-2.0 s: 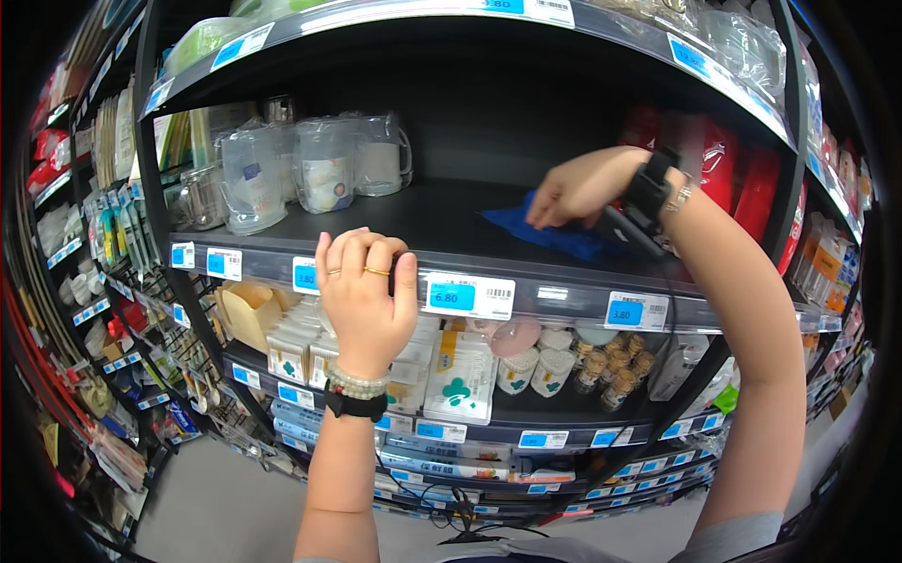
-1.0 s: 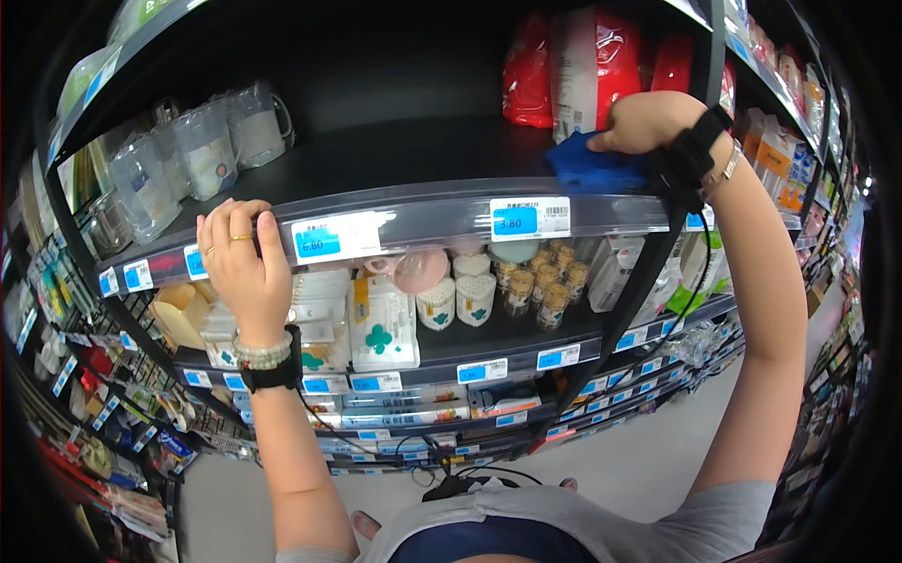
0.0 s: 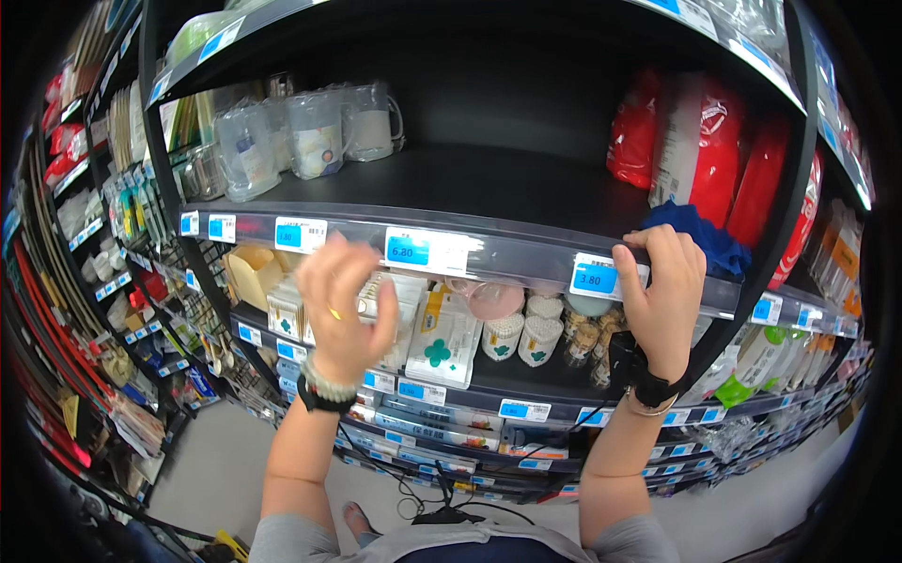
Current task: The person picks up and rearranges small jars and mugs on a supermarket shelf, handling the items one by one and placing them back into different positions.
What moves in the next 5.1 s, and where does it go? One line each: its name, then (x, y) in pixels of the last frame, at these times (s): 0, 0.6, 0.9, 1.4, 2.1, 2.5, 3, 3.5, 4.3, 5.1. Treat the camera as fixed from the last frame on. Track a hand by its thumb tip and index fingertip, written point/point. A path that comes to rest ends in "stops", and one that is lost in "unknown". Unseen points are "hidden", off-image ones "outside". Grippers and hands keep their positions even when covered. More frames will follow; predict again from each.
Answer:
ribbed pink mug in plastic wrap: (493, 300) (493, 295) (477, 325) (446, 125) (445, 126) (586, 163) (655, 177) stops
left hand: (388, 279)/(381, 257) (445, 301)/(444, 288) (420, 366)/(412, 341) (367, 93)/(366, 119) (404, 100)/(391, 117) (550, 126)/(526, 136) (635, 151)/(605, 184) (504, 441)/(501, 412) (476, 246)/(472, 228) (447, 243)/(444, 227)
right hand: (619, 250)/(635, 251) (611, 249)/(630, 242) (619, 247)/(630, 224) (557, 260)/(561, 211) (600, 261)/(600, 227) (596, 265)/(602, 227) (595, 266)/(599, 227) (591, 273)/(608, 234) (593, 283)/(609, 236) (563, 292)/(600, 236)

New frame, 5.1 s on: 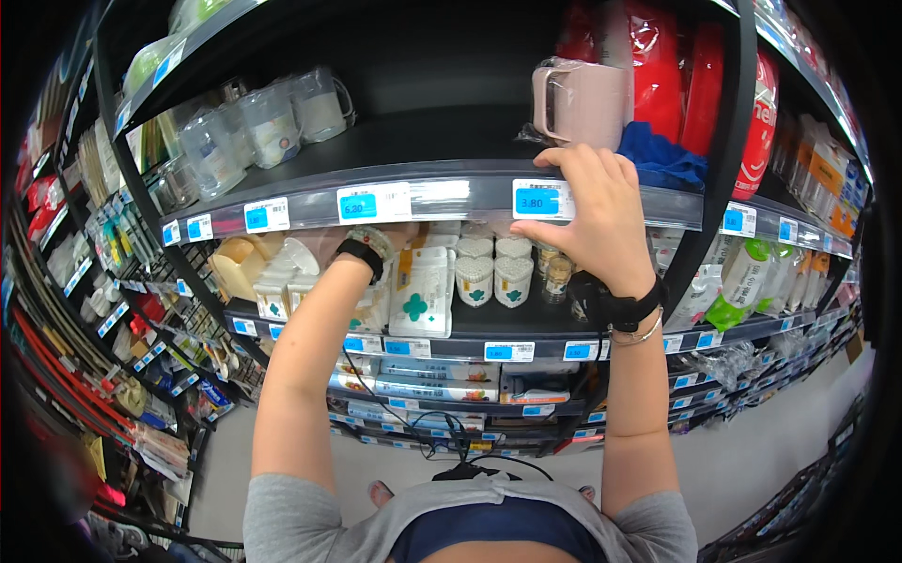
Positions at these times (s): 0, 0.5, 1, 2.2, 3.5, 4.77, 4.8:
pink mug with arch logo: hidden (422, 240) (450, 348) (383, 79) (413, 91) (390, 92) (390, 92)
left hand: (421, 204)/(417, 189) (408, 263)/(413, 235) (455, 392)/(477, 387) (307, 184)/(299, 187) (321, 194)/(310, 193) (310, 185)/(300, 190) (310, 185)/(299, 189)
right hand: (524, 226)/(550, 165) (533, 222)/(557, 165) (527, 243)/(548, 184) (450, 62)/(421, 9) (439, 83)/(446, 80) (447, 325)/(449, 304) (453, 304)/(456, 284)

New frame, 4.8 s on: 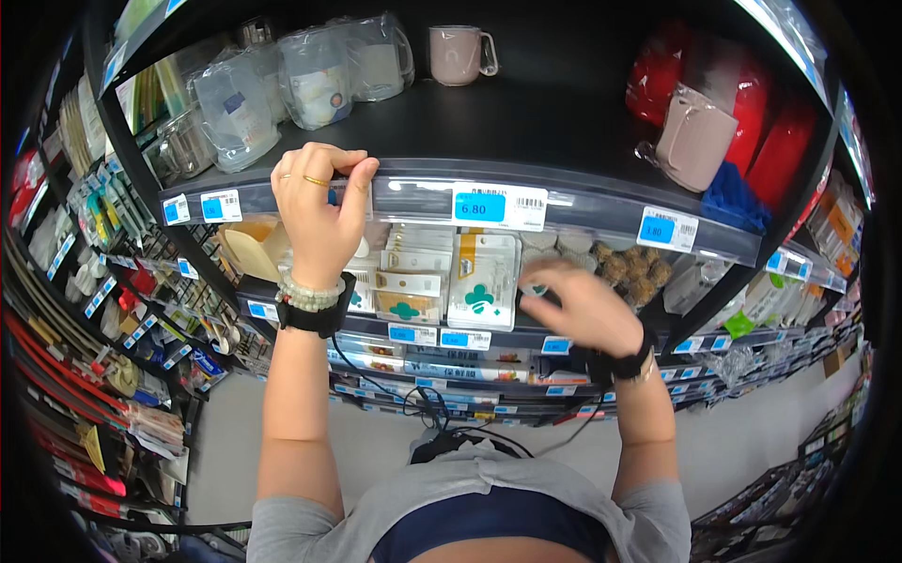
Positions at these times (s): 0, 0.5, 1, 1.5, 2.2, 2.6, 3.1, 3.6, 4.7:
pink mug with arch logo: hidden hidden (520, 265) (498, 216) (525, 49) (540, 67) (528, 65) (529, 62) (511, 56)
left hand: (374, 161)/(359, 165) (378, 162)/(362, 164) (378, 161)/(363, 164) (376, 162)/(362, 167) (377, 166)/(363, 170) (372, 174)/(355, 178) (355, 177)/(341, 180) (362, 177)/(346, 176) (369, 180)/(353, 176)
right hand: (531, 307)/(529, 283) (574, 205)/(576, 199) (556, 273)/(553, 260) (588, 225)/(591, 167) (522, 25)/(531, 13) (545, 45)/(550, 37) (505, 30)/(539, 43) (559, 44)/(548, 36) (529, 40)/(532, 39)

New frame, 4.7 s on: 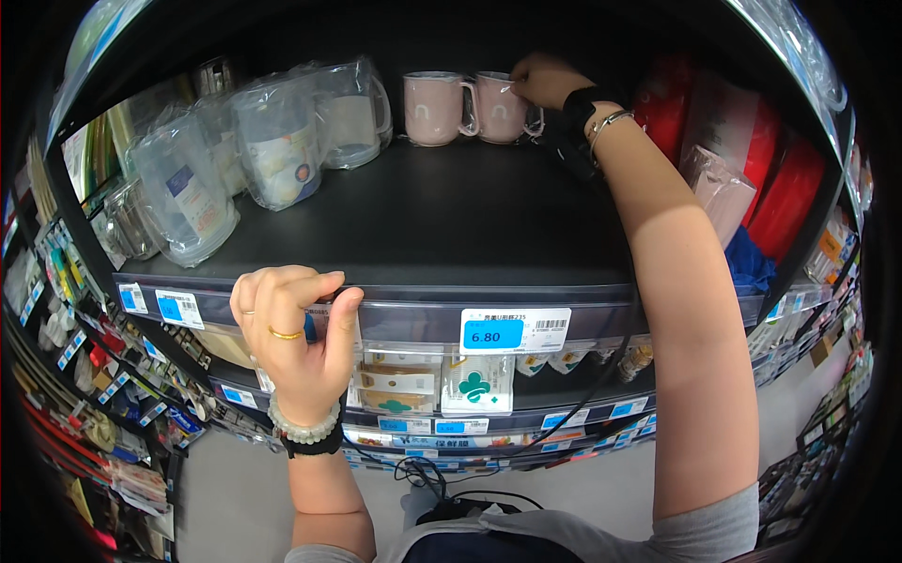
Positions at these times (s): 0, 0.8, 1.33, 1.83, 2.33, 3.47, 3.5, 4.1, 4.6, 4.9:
pink mug with arch logo: hidden hidden hidden (322, 326) (329, 474) (455, 153) (449, 156) (437, 126) stops
left hand: (350, 286)/(331, 283) (337, 289)/(322, 264) (314, 383)/(303, 366) (348, 325)/(307, 294) (342, 559)/(234, 434) (410, 145)/(483, 73) (412, 138)/(475, 65) (348, 16)/(365, 15) (356, 24)/(373, 25) (395, 50)/(411, 52)
right hand: (516, 86)/(519, 84) (504, 83)/(505, 77) (491, 74)/(498, 68) (486, 52)/(496, 48) (441, 49)/(451, 43) (468, 126)/(453, 119) (472, 128)/(459, 124) (475, 114)/(485, 113) (461, 114)/(477, 108) (468, 115)/(481, 108)

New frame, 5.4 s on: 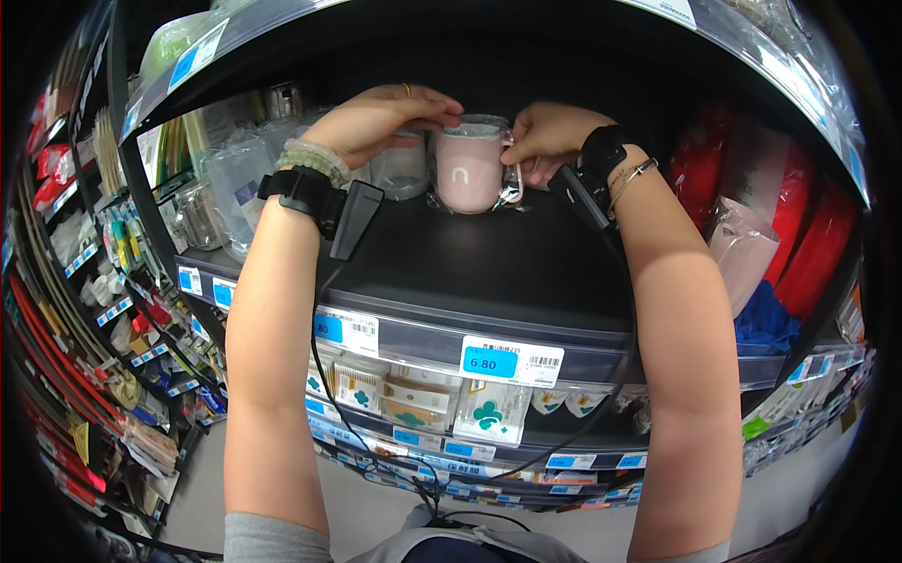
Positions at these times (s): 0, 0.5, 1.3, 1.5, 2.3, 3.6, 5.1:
pink mug with arch logo: hidden hidden hidden hidden (424, 342) (373, 164) (522, 212)
left hand: (439, 102)/(455, 107) (455, 94)/(462, 102) (402, 278)/(394, 268) (419, 275)/(410, 268) (403, 341)/(402, 355) (358, 208)/(358, 216) (428, 237)/(408, 271)
right hand: (501, 159)/(518, 154) (492, 94)/(524, 121) (493, 90)/(530, 106) (505, 98)/(541, 115) (502, 94)/(537, 108) (388, 151)/(398, 117) (496, 181)/(526, 133)

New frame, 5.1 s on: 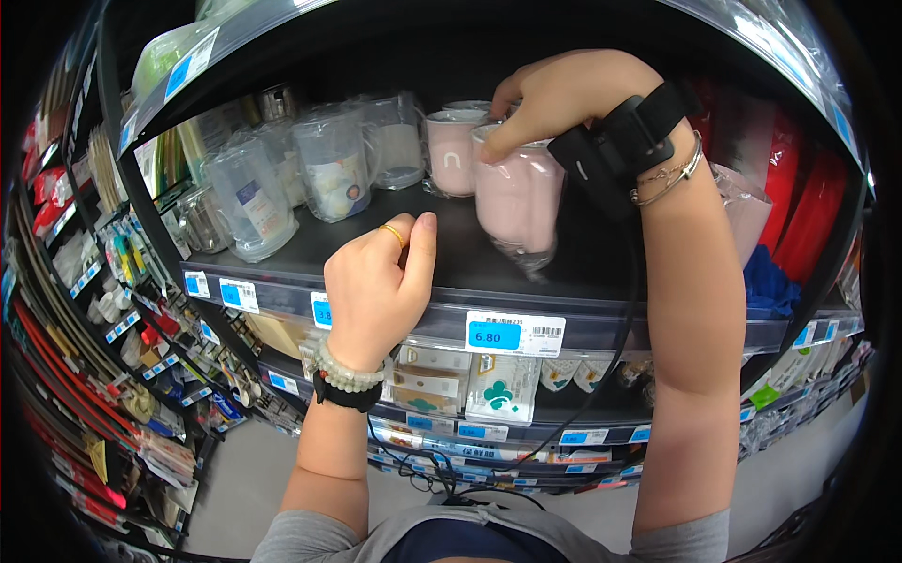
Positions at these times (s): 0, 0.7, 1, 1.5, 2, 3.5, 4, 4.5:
pink mug with arch logo: (454, 153) (454, 153) (454, 153) (454, 153) (458, 154) (472, 157) stops
pink mug with arch logo: (517, 190) (581, 172) (561, 161) (549, 157) (543, 161) (543, 161) (553, 154) (544, 153)
right hand: (491, 162)/(517, 116) (576, 134)/(575, 108) (548, 137)/(561, 115) (532, 136)/(546, 113) (471, 126)/(468, 97) (484, 116)/(490, 114) (568, 139)/(572, 108) (567, 142)/(562, 104)

